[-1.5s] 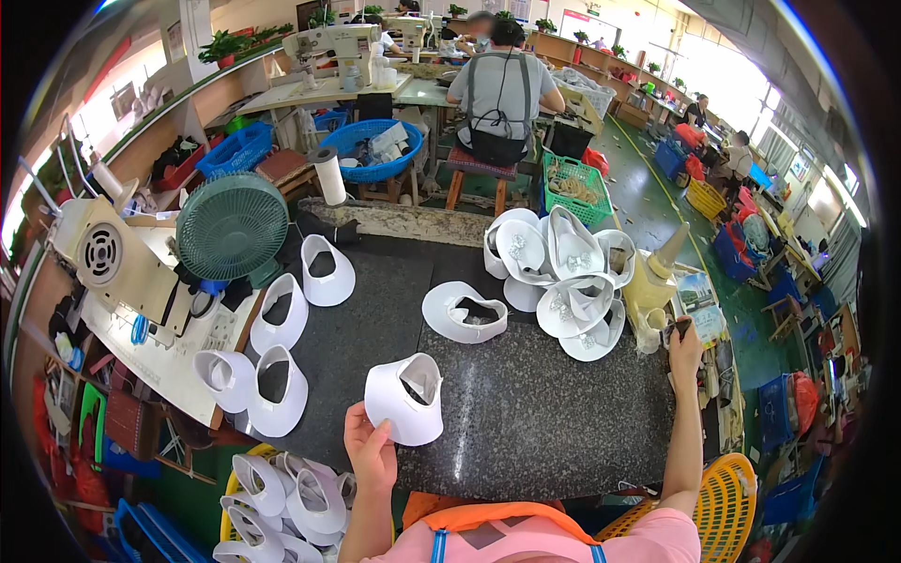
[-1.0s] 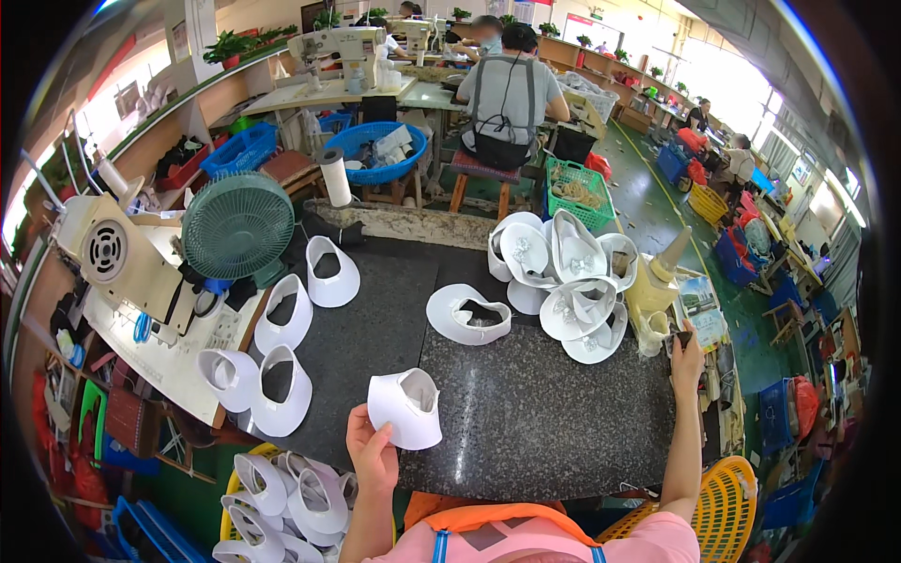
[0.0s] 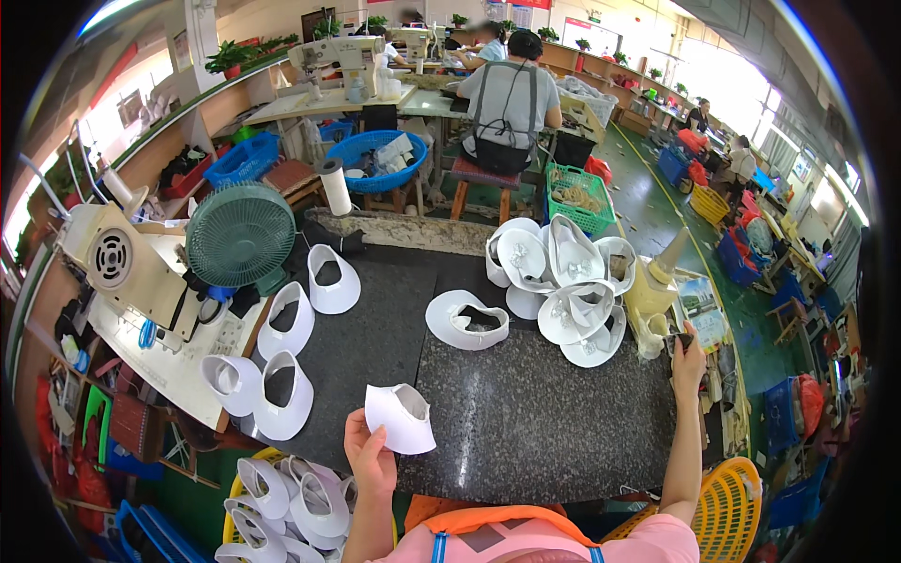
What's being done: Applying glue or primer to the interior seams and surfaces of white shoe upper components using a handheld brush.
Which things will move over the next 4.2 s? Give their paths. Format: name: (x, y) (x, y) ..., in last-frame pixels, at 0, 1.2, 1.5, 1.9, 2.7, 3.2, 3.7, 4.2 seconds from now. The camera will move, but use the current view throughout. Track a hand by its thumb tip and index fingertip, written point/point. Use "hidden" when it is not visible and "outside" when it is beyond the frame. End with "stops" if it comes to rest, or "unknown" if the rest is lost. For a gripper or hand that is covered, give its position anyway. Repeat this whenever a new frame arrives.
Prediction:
dark-handled glue brush: (683, 342) (685, 356) (671, 358) (637, 389) (494, 405) (507, 439) (566, 422) (603, 427)
white shoe upper: (400, 418) (444, 414) (453, 414) (459, 420) (462, 427) (455, 417) (388, 300) (402, 273)
left hand: (382, 430)/(372, 410) (414, 433)/(412, 422) (430, 436)/(421, 417) (441, 443)/(430, 425) (452, 451)/(442, 427) (430, 438)/(422, 417) (366, 331)/(376, 302) (366, 280)/(355, 273)
right hand: (681, 340)/(687, 324) (686, 353)/(693, 335) (681, 356)/(674, 343) (649, 376)/(639, 364) (496, 398)/(493, 385) (508, 434)/(503, 418) (561, 424)/(561, 409) (597, 430)/(602, 412)

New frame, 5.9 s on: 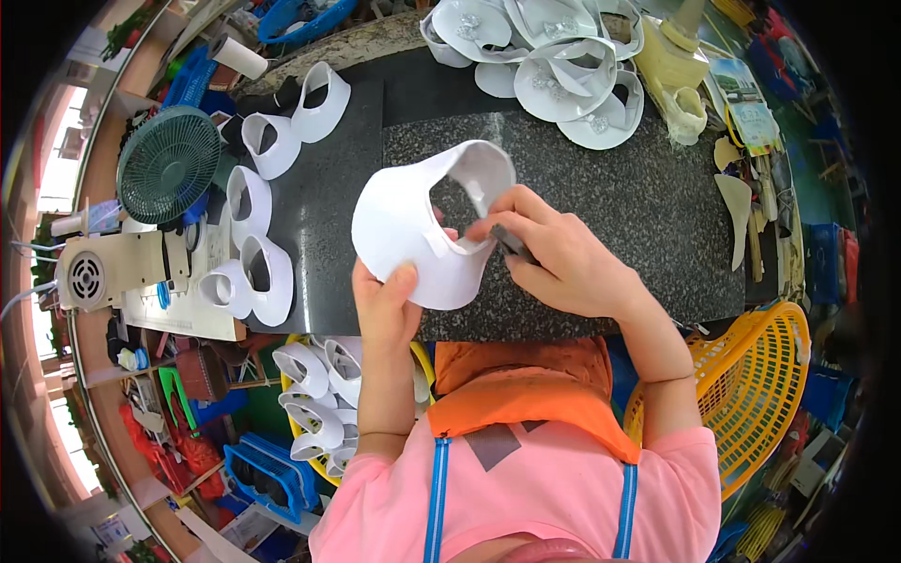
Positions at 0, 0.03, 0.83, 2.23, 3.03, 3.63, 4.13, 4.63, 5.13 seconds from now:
dark-handled glue brush: (511, 242) (513, 246) (539, 219) (708, 111) (489, 202) (514, 225) (525, 200) (645, 129) (696, 107)
white shoe upper: (429, 225) (431, 224) (467, 201) (472, 153) (483, 201) (485, 200) (484, 202) (471, 201) (449, 198)
left hand: (390, 257)/(402, 210) (394, 258)/(399, 210) (416, 227)/(421, 191) (451, 224)/(464, 210) (465, 258)/(469, 247) (463, 258)/(472, 247) (473, 263)/(474, 257) (447, 258)/(453, 252) (407, 255)/(398, 249)
right hand: (519, 254)/(486, 213) (521, 259)/(489, 222) (549, 242)/(531, 216) (709, 121)/(709, 102) (498, 205)/(476, 191) (526, 221)/(503, 213) (528, 202)/(507, 191) (629, 138)/(625, 120) (702, 113)/(703, 94)

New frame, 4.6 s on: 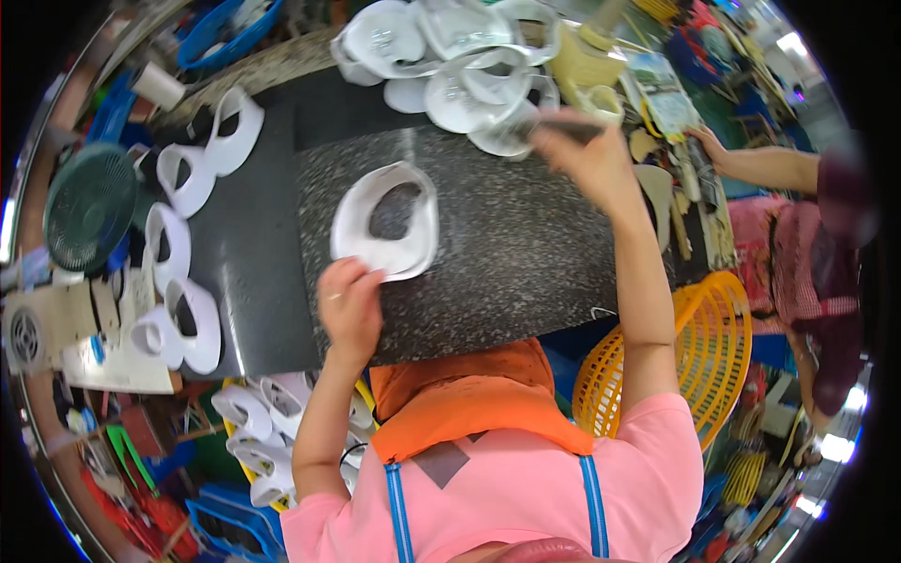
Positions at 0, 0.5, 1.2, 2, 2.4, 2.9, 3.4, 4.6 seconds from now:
dark-handled glue brush: (560, 131) (612, 104) (404, 231) (392, 269) (361, 239) (382, 222) (401, 194) (470, 230)
white shoe upper: (386, 221) (364, 220) (356, 248) (335, 231) (326, 238) (341, 216) (321, 211) (222, 164)
left hand: (367, 282)/(373, 275) (326, 284)/(316, 279) (327, 288)/(316, 278) (304, 181)/(305, 168) (297, 202)/(304, 183) (302, 179)/(307, 162) (286, 190)/(282, 160) (211, 220)/(196, 201)
right hand: (545, 142)/(540, 124) (618, 109)/(620, 91) (422, 242)/(401, 231) (404, 266)/(385, 259) (382, 245)/(360, 225) (391, 229)/(375, 214) (410, 203)/(395, 184) (464, 237)/(458, 206)

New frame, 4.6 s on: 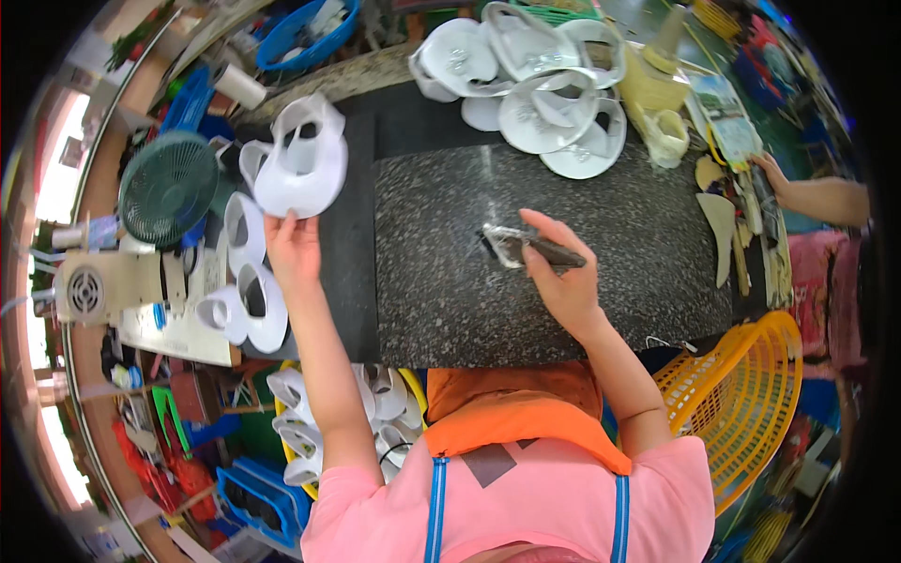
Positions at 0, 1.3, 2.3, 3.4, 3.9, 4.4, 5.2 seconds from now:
dark-handled glue brush: (532, 248) (504, 279) (672, 120) (476, 196) (498, 227) (487, 203) (537, 185)
white shoe upper: (301, 169) (298, 202) stops
white shoe upper: (548, 110) (492, 190) (424, 242) (486, 205) (483, 205) (483, 203) (495, 209)
left hand: (290, 219)/(275, 200) (452, 207)/(463, 186) (403, 294)/(414, 278) (467, 265)/(470, 249) (466, 265)/(470, 250) (465, 263)/(468, 248) (475, 276)/(482, 264)
right hand: (526, 254)/(521, 224) (502, 285)/(464, 221) (668, 120)/(672, 118) (484, 201)/(479, 186) (511, 232)/(493, 221) (497, 208)/(483, 196) (528, 203)/(535, 178)

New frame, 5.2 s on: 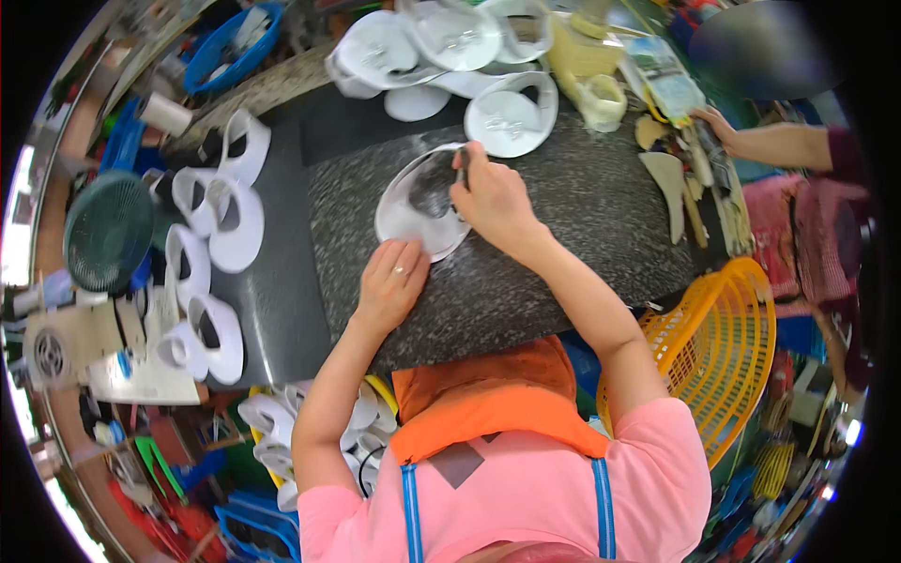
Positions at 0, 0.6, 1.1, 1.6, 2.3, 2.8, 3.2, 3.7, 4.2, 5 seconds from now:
dark-handled glue brush: (463, 169) (637, 93) (602, 92) (615, 151) (439, 268) (430, 241) (409, 186) (468, 191) (403, 232) (486, 220)
white shoe upper: (424, 201) (390, 217) (399, 234) (409, 244) (383, 254) (383, 215) (383, 215) (352, 183) (353, 220) (255, 147)
left hand: (415, 272)/(419, 258) (357, 273)/(362, 264) (345, 279)/(347, 271) (362, 304)/(356, 289) (346, 291)/(335, 277) (358, 165)/(355, 148) (366, 171)/(365, 155) (322, 218)/(315, 191) (327, 259)/(319, 239) (423, 59)/(411, 38)
right hand: (456, 190)/(461, 163) (634, 97)/(642, 104) (603, 103)/(599, 99) (630, 147)/(618, 135) (450, 277)/(433, 263) (444, 244)/(427, 231) (430, 219)/(413, 199) (469, 194)/(457, 169) (404, 240)/(392, 219) (490, 219)/(480, 199)

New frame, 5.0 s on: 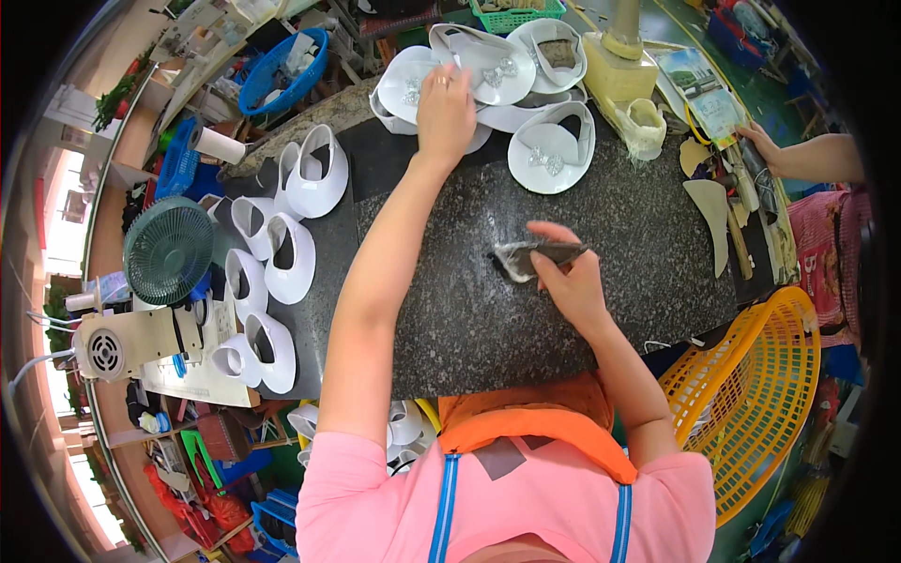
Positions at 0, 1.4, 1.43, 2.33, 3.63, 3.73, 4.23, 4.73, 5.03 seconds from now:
dark-handled glue brush: (535, 258) (680, 130) (684, 133) (456, 285) (447, 289) (453, 281) (666, 115) (686, 160) (493, 288)
white shoe upper: (483, 65) (457, 276) (458, 279) (455, 289) (443, 288) (446, 287) (447, 282) (442, 279) (421, 284)
left hand: (475, 92)/(462, 71) (446, 329)/(451, 303) (445, 332)/(450, 306) (446, 344)/(447, 329) (446, 346)/(447, 334) (447, 345)/(449, 333) (434, 343)/(442, 333) (411, 336)/(409, 330) (386, 319)/(376, 308)
right hand: (538, 257)/(530, 236) (682, 132)/(679, 114) (683, 135)/(681, 119) (472, 291)/(447, 287) (466, 301)/(451, 288) (472, 287)/(461, 273) (665, 112)/(668, 105) (687, 153)/(685, 138) (512, 287)/(499, 273)

